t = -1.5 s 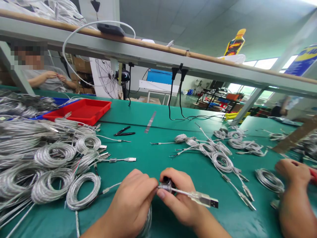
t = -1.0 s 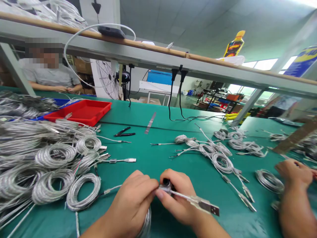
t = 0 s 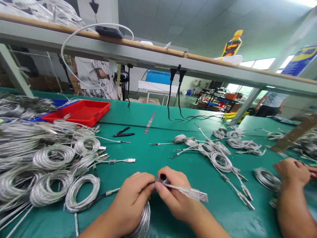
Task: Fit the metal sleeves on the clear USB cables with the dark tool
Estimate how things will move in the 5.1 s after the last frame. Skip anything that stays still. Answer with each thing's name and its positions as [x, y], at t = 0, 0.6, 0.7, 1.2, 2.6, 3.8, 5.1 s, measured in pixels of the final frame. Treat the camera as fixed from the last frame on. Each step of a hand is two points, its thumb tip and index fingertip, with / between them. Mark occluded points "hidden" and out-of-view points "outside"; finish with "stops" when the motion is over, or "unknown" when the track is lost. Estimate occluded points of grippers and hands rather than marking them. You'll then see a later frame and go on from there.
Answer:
clear coiled USB cable: [151, 198] [161, 177] [157, 181] [158, 193] [157, 197] [162, 162] [209, 150]
small dark-tipped tool: [163, 178] [170, 167] [165, 173] [166, 179] [168, 186] hidden hidden
left hand: [155, 182]/[155, 194] [158, 199]/[163, 172] [154, 193]/[158, 170] [150, 188]/[157, 194] [150, 188]/[158, 196] [148, 179]/[146, 173] unknown
right hand: [156, 183]/[159, 187] [162, 167]/[163, 177] [161, 172]/[161, 182] [156, 188]/[160, 187] [154, 192]/[161, 189] unknown

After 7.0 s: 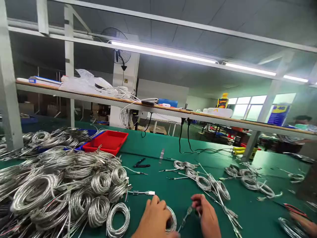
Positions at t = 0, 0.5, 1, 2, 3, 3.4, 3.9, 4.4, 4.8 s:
clear coiled USB cable: [168, 219] [161, 197] [162, 197] [173, 209] [172, 212] [177, 220] [179, 227] [179, 226] [177, 224]
small dark-tipped tool: [198, 213] [198, 212] [198, 212] [187, 227] [178, 206] [178, 213] [179, 219] [179, 219] [179, 213]
left hand: [171, 228]/[169, 221] [160, 197]/[161, 200] [159, 197]/[164, 192] [168, 207]/[174, 212] [169, 210]/[172, 219] [172, 216]/[172, 228] [171, 219]/[174, 231] [172, 219]/[174, 232] [171, 215]/[173, 229]

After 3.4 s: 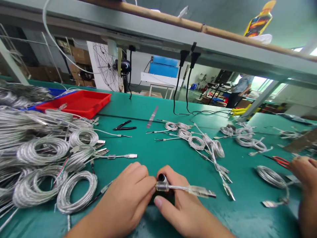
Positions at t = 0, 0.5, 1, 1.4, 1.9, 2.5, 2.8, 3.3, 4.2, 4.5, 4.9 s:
clear coiled USB cable: [158, 188] [160, 196] [160, 196] [157, 193] [157, 195] [155, 194] [157, 198] [156, 198] [156, 198] [154, 202] [155, 203]
small dark-tipped tool: [161, 179] [162, 186] [162, 186] [162, 181] [163, 184] [166, 183] [165, 186] [162, 185] [164, 183] [166, 186] [165, 186]
right hand: [155, 195]/[158, 190] [152, 194]/[163, 196] [152, 192]/[163, 198] [159, 191]/[158, 187] [156, 189]/[157, 192] [157, 193]/[160, 192] [157, 192]/[160, 192] [155, 192]/[160, 195] [154, 188]/[160, 192] [152, 198]/[161, 194] [159, 196]/[163, 197]

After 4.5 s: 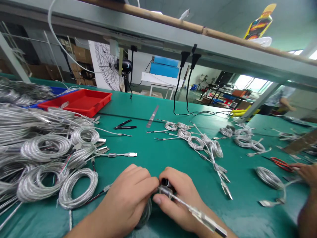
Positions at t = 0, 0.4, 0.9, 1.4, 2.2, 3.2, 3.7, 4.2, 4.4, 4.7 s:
clear coiled USB cable: [154, 199] [154, 200] [155, 200] [155, 200] [157, 200] [156, 199] [156, 199] [174, 179] [165, 197] [167, 203]
small dark-tipped tool: [165, 183] [164, 184] [163, 184] [164, 185] [164, 185] [165, 184] [164, 185] [174, 173] [170, 188] [175, 191]
left hand: [150, 184]/[152, 198] [150, 185]/[152, 199] [150, 184]/[152, 200] [151, 184]/[155, 196] [151, 187]/[157, 198] [150, 187]/[156, 199] [151, 189]/[155, 201] [158, 198]/[171, 176] [155, 192]/[168, 181] [156, 195]/[163, 204]
right hand: [151, 195]/[160, 191] [158, 193]/[162, 194] [156, 192]/[161, 194] [156, 188]/[164, 194] [156, 195]/[161, 194] [155, 192]/[162, 192] [156, 190]/[163, 196] [167, 168]/[170, 183] [162, 189]/[167, 198] [162, 196]/[169, 202]

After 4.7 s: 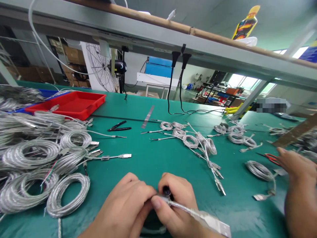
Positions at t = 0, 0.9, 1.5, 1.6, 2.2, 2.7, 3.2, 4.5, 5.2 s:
clear coiled USB cable: [158, 204] [159, 203] [157, 200] [156, 199] [155, 192] [157, 196] [152, 193] [151, 187] [155, 192]
small dark-tipped tool: [166, 191] [164, 195] [160, 189] [160, 188] [157, 183] [163, 188] [164, 191] [160, 180] [159, 186]
left hand: [147, 196]/[154, 205] [149, 195]/[153, 208] [146, 193]/[150, 207] [145, 192]/[150, 206] [143, 191]/[150, 201] [145, 193]/[153, 199] [146, 188]/[147, 203] [145, 186]/[149, 199] [147, 193]/[150, 204]
right hand: [151, 197]/[161, 202] [152, 201]/[152, 204] [147, 200]/[150, 208] [147, 199]/[151, 212] [149, 194]/[150, 188] [150, 191]/[159, 197] [150, 196]/[157, 199] [146, 190]/[153, 191] [145, 189]/[157, 198]

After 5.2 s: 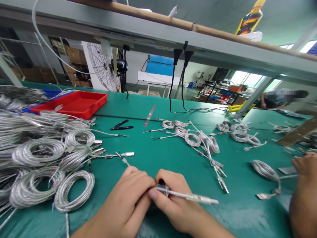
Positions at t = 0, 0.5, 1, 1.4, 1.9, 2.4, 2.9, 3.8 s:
clear coiled USB cable: [158, 190] [155, 183] [156, 181] [155, 182] [158, 189] [159, 190] [156, 184] [159, 190]
small dark-tipped tool: [161, 183] [165, 178] [168, 177] [164, 175] [161, 181] [163, 182] [164, 178] [164, 183]
left hand: [150, 190]/[153, 201] [148, 182]/[151, 192] [146, 184]/[155, 173] [145, 183]/[152, 191] [145, 187]/[153, 198] [145, 188]/[154, 197] [143, 183]/[152, 192] [145, 185]/[154, 193]
right hand: [148, 187]/[160, 196] [152, 185]/[158, 189] [157, 171]/[162, 188] [154, 187]/[155, 184] [151, 190]/[158, 192] [149, 190]/[159, 191] [152, 192]/[158, 190] [153, 186]/[161, 192]

